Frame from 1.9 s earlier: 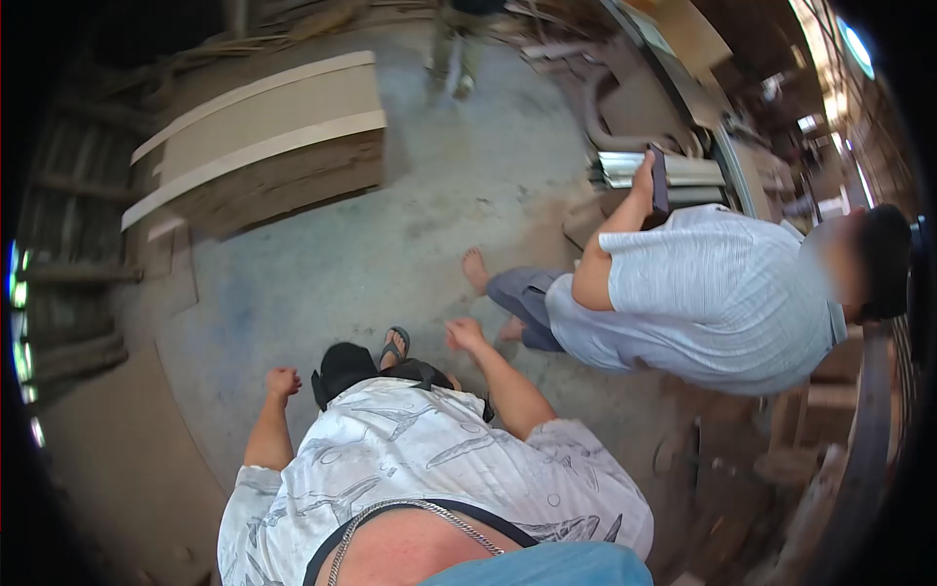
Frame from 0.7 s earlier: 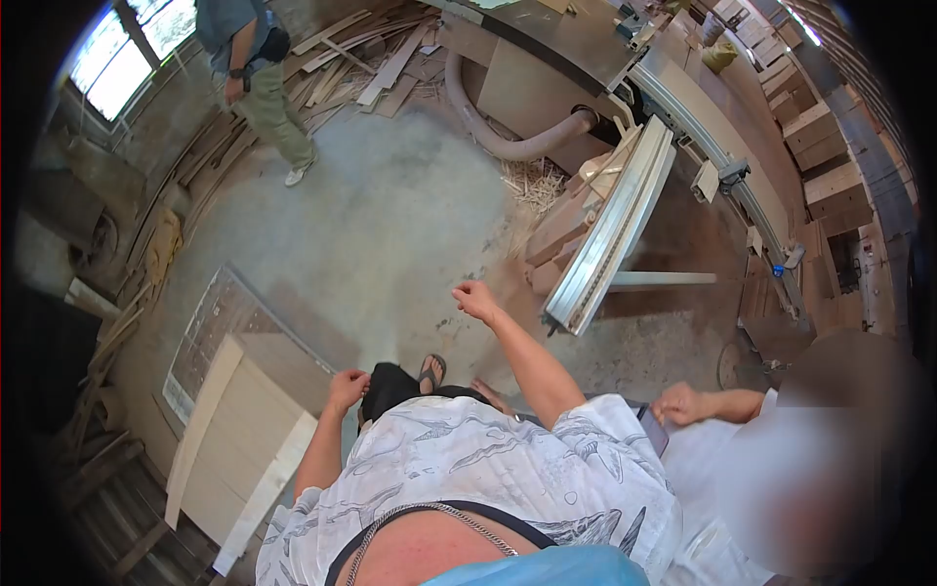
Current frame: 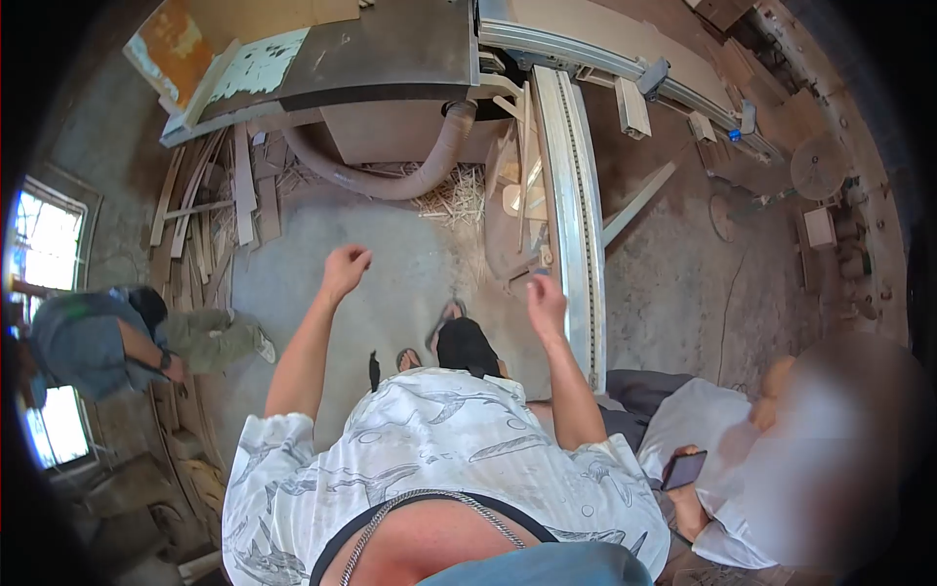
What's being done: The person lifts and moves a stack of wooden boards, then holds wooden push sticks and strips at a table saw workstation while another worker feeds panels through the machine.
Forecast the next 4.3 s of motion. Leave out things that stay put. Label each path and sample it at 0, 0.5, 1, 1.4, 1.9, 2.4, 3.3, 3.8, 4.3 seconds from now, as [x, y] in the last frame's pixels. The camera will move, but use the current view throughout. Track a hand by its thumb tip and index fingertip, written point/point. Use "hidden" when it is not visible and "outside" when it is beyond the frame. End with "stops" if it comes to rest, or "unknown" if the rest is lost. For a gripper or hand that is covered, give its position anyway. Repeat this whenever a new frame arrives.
left hand: [368, 252]/[366, 257] [408, 85]/[402, 86] [408, 62]/[403, 52] stops
right hand: [532, 285]/[536, 277] [565, 215]/[585, 213] [564, 213]/[581, 213] [566, 216]/[584, 216] [565, 216]/[583, 218] [570, 214]/[588, 219] [570, 213]/[588, 219] [568, 215]/[585, 222] [407, 318]/[404, 328]

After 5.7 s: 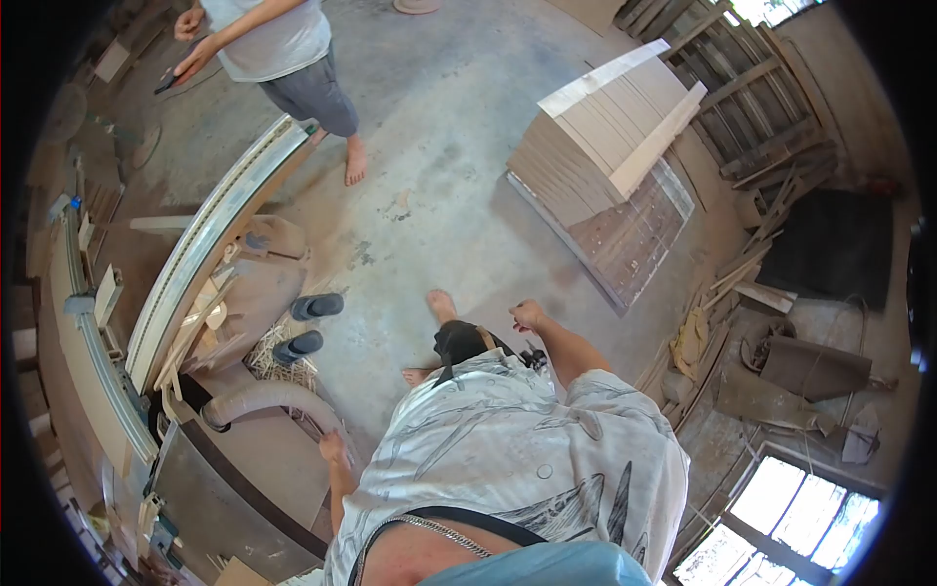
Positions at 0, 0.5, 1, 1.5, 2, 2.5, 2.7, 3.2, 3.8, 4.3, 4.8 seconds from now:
left hand: [341, 428]/[337, 430] [349, 311]/[343, 316] [461, 83]/[452, 78] [585, 69]/[572, 62] [613, 82]/[596, 62] [609, 88]/[596, 67] [610, 86]/[596, 66] [609, 83]/[596, 64] [607, 86]/[596, 66] [579, 96]/[555, 83] [577, 103]/[556, 91]
right hand: [509, 310]/[511, 316] [561, 223]/[563, 226] [621, 147]/[631, 151] [621, 94]/[637, 97] [653, 144]/[669, 164] [645, 147]/[661, 164] stops

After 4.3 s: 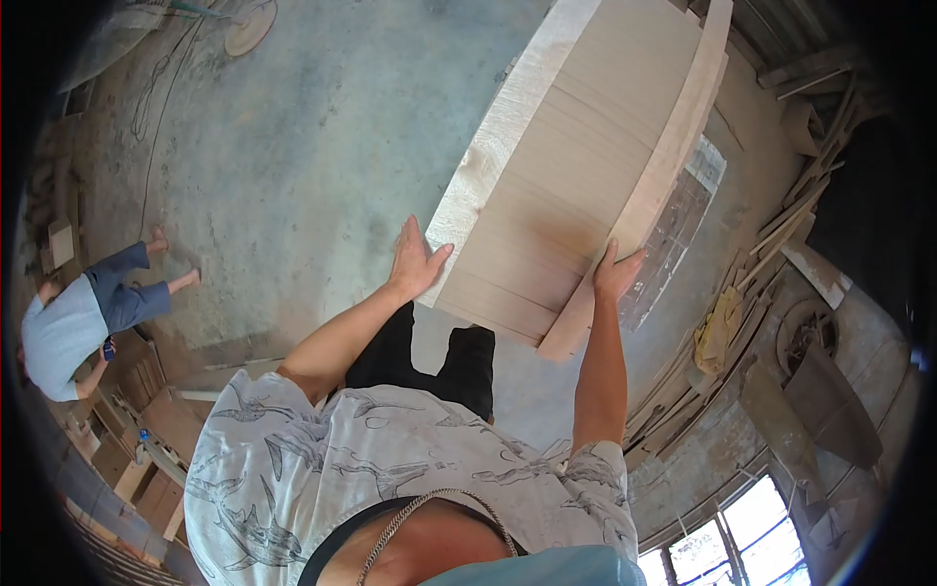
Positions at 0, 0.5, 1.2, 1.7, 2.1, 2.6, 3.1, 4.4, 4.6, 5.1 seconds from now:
left hand: [452, 247]/[409, 218] [455, 253]/[419, 225] [424, 271]/[392, 250] [369, 308]/[339, 298] [376, 385]/[363, 385] [374, 449]/[376, 448] [412, 496]/[421, 494] outside/[483, 571] outside/[477, 573] outside/[470, 579]
right hand: [612, 239]/[645, 250] [611, 238]/[645, 251] [613, 325]/[621, 332] [608, 335]/[614, 333] [580, 368]/[578, 376] [434, 406]/[443, 408] [331, 426]/[336, 423] [381, 572]/[381, 568] [399, 585]/[399, 582] [439, 585]/[439, 583]

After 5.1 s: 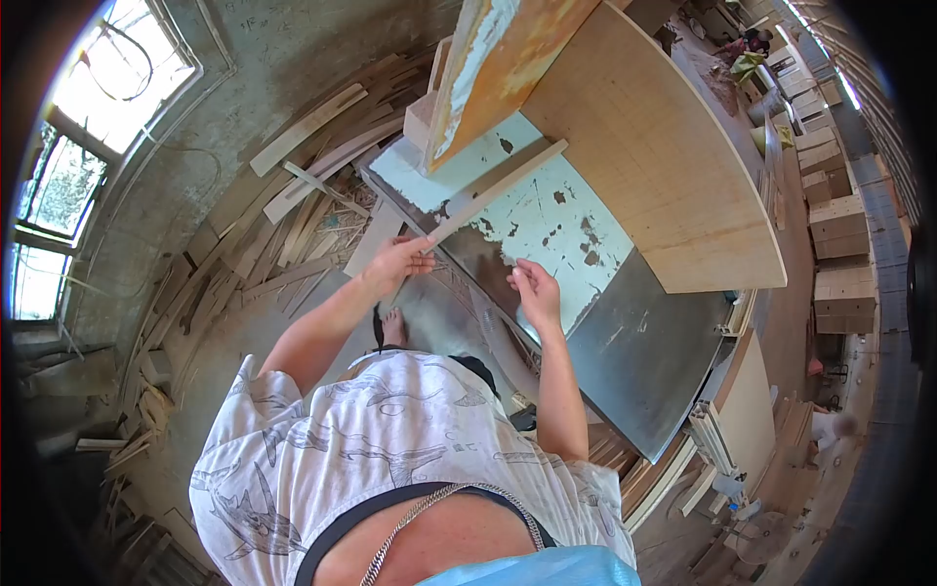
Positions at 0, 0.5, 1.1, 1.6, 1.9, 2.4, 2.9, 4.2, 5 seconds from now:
narrow wooden strip: [495, 190] [468, 184] [460, 158] [463, 149] [463, 148] [460, 152] [459, 153] [469, 157] [469, 157]
left hand: [428, 238]/[426, 247] [404, 240]/[406, 250] [401, 206]/[403, 216] [406, 193]/[393, 217] [405, 195]/[391, 214] [408, 212]/[400, 219] [410, 215]/[398, 225] [491, 394]/[483, 394] [630, 414]/[643, 401]
right hand: [516, 271]/[516, 261] [465, 193]/[476, 186] [455, 165]/[467, 158] [456, 161]/[462, 152] [460, 157]/[468, 147] [463, 158]/[464, 151] [462, 164]/[457, 152] [529, 442]/[532, 437] [479, 530]/[474, 532]

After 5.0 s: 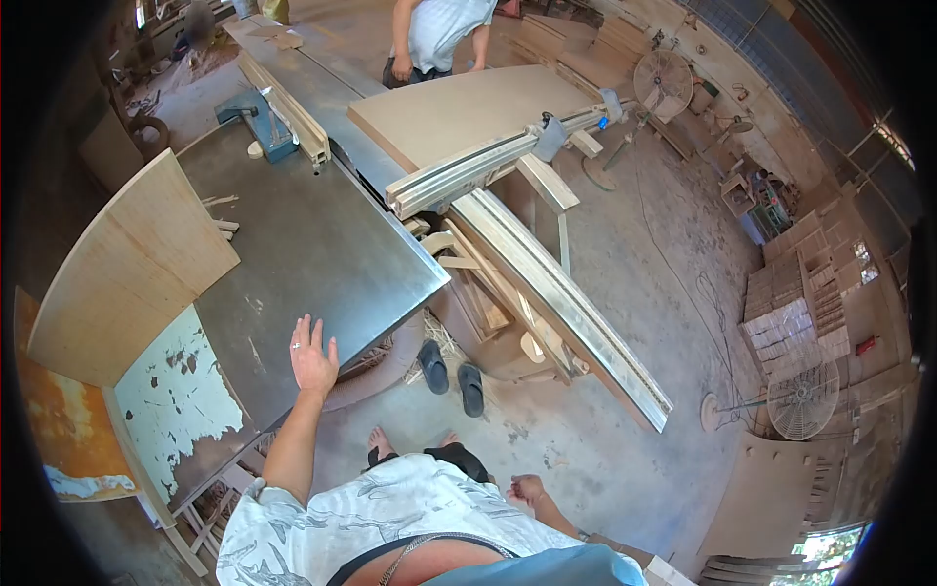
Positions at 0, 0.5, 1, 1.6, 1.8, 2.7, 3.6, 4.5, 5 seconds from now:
left hand: [332, 341]/[319, 322] [336, 337]/[322, 321] [348, 321]/[324, 313] stops
right hand: [512, 478]/[512, 483] [579, 347]/[583, 340] [607, 331]/[620, 327] stops

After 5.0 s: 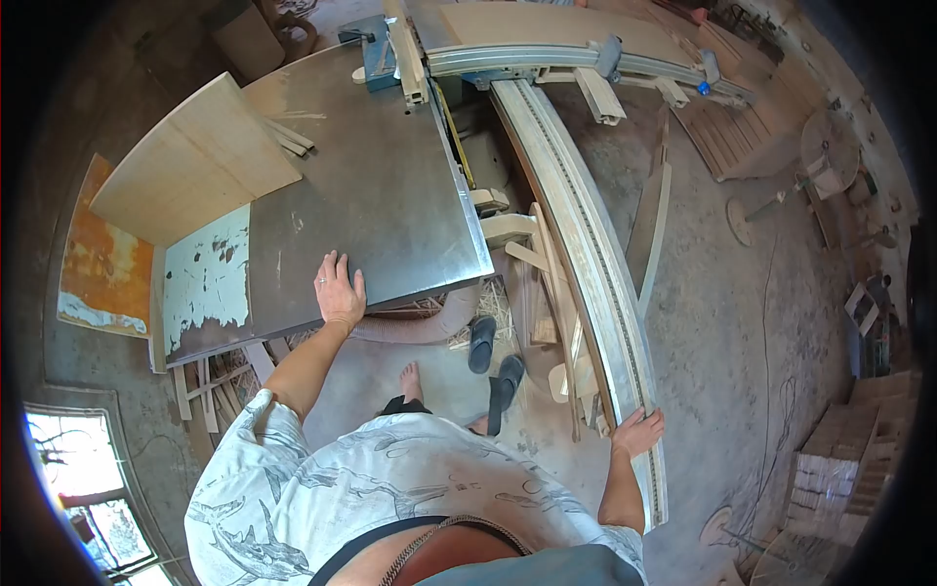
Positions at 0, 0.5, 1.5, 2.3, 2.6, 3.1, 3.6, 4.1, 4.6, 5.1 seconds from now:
right hand: [643, 409]/[659, 410] [643, 410]/[658, 411] [644, 411]/[658, 411] [644, 411]/[659, 411] [643, 410]/[658, 411] [643, 412]/[658, 412] [643, 410]/[658, 410] [643, 410]/[658, 410] [629, 413]/[644, 407] [566, 408]/[578, 403]

